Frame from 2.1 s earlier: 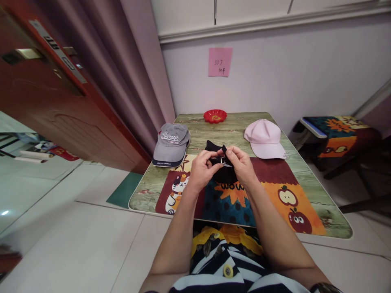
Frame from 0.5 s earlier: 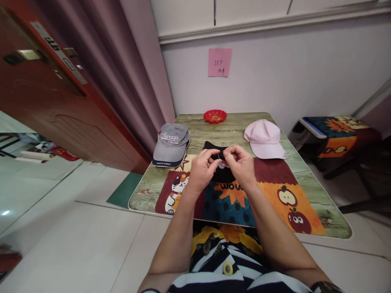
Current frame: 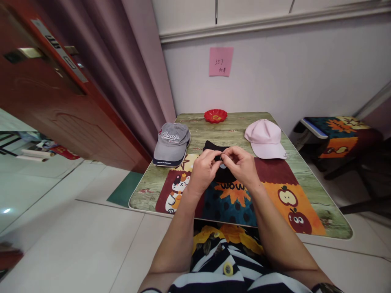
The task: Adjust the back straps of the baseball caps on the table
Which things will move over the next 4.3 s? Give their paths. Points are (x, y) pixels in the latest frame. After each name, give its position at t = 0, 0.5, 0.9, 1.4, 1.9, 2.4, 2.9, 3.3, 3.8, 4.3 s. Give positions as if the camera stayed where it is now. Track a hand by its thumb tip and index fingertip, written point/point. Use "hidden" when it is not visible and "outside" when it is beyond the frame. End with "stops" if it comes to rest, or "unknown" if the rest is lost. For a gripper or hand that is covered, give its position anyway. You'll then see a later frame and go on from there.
left hand: (219, 160)/(223, 156) (222, 161)/(226, 156) (222, 161)/(224, 156) (216, 158)/(221, 154) (216, 159)/(220, 155) (214, 159)/(206, 145) (206, 158)/(195, 143) (202, 158)/(192, 144) (214, 159)/(216, 155) (213, 157)/(216, 158)
right hand: (223, 156)/(224, 160) (223, 156)/(227, 157) (221, 158)/(225, 159) (219, 157)/(222, 156) (219, 159)/(220, 157) (216, 161)/(214, 156) (217, 160)/(216, 156) (217, 161)/(217, 156) (218, 161)/(216, 151) (227, 154)/(223, 159)

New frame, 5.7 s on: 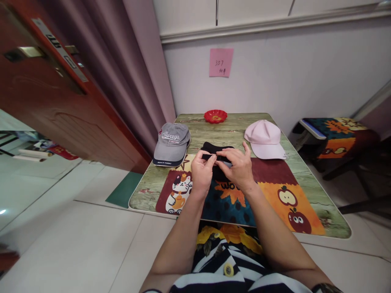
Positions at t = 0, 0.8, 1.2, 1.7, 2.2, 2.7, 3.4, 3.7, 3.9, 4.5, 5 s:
black baseball cap: (219, 164) (219, 162) (220, 161) (223, 159) (220, 148) (216, 145) (216, 145) (217, 146) (216, 146) (212, 150) (216, 153)
left hand: (218, 155)/(211, 157) (211, 151)/(204, 152) (200, 150)/(195, 146) (216, 152)/(216, 153) (210, 139)/(208, 145) (215, 147)/(216, 143) (216, 145)/(216, 147) (215, 143)/(214, 145) (202, 141)/(205, 143) (194, 158)/(199, 158) (200, 153)/(201, 147)
right hand: (218, 159)/(217, 156) (228, 157)/(226, 156) (244, 151)/(238, 151) (235, 158)/(238, 163) (233, 142)/(237, 148) (215, 148)/(215, 148) (218, 142)/(217, 147) (223, 137)/(219, 140) (242, 139)/(232, 133) (217, 157)/(215, 146) (230, 150)/(233, 147)

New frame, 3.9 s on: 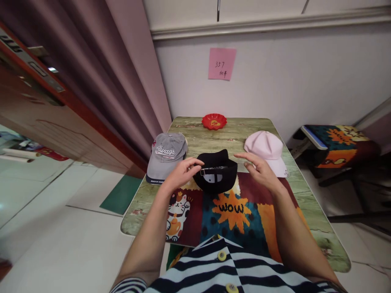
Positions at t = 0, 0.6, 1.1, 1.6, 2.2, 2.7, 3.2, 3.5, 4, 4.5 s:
black baseball cap: (216, 172) (211, 174) (216, 172) (217, 174) (222, 176) (219, 200) (216, 190) (218, 190) (225, 190) (226, 197)
left hand: (201, 167)/(205, 166) (191, 181)/(198, 181) (198, 171)/(200, 164) (198, 183)/(209, 178) (206, 175)/(210, 174) (198, 160)/(211, 169) (201, 159)/(211, 163) (202, 161)/(203, 163) (205, 166)/(207, 166) (210, 169)/(214, 169)
right hand: (245, 164)/(234, 156) (217, 185)/(215, 171) (231, 170)/(234, 167) (234, 182)/(227, 178) (240, 173)/(239, 171) (231, 158)/(227, 160) (230, 161)/(223, 162) (237, 160)/(231, 162) (248, 159)/(241, 159) (239, 169)/(234, 166)

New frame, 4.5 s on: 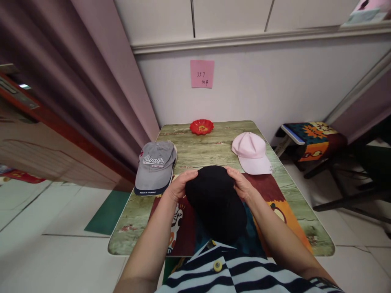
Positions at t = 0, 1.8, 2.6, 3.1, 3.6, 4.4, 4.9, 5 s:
black baseball cap: (216, 200) (252, 146) (250, 147) (250, 149) stops
gray baseball cap with white lettering: (155, 164) (155, 164) (155, 164) (155, 164) (158, 166) (160, 161) (208, 179) (207, 182)
left hand: (199, 174)/(203, 174) (198, 182)/(199, 180) (199, 183)/(200, 181) (197, 184)/(197, 180) (152, 157)/(147, 156) (150, 149)/(151, 151) (176, 172)/(179, 167) (175, 168)/(188, 170)
right hand: (227, 170)/(222, 169) (266, 159)/(277, 156) (244, 161)/(266, 153) (243, 162)/(261, 152) (214, 179)/(219, 170) (205, 177)/(207, 169) (218, 160)/(213, 163) (218, 163)/(213, 166)

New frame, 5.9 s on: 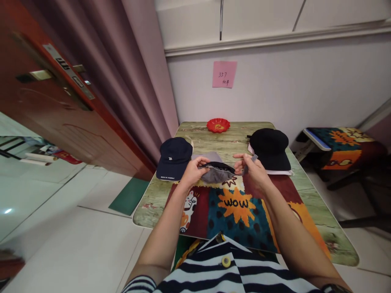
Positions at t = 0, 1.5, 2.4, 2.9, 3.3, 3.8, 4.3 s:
gray baseball cap with white lettering: (214, 168) (216, 178) (217, 174) stops
left hand: (211, 170)/(210, 163) (209, 171)/(210, 172) (215, 167)/(218, 171) (220, 173)/(221, 167) (218, 171)/(217, 166) (219, 171)/(219, 168) (220, 172)/(220, 167)
right hand: (244, 154)/(235, 157) (232, 163)/(225, 158) (223, 165)/(221, 169) (219, 170)/(219, 169) (219, 170)/(219, 167) (220, 167)/(221, 165) (221, 167)/(222, 165)

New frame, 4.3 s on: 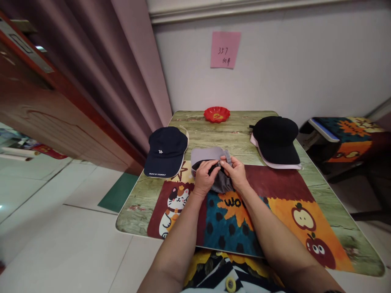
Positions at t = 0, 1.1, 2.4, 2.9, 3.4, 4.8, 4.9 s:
right hand: (221, 162)/(222, 159) (223, 160)/(224, 166) (220, 164)/(223, 170) (222, 168)/(224, 173) (219, 167)/(217, 163) (228, 160)/(229, 155) (223, 164)/(226, 164)

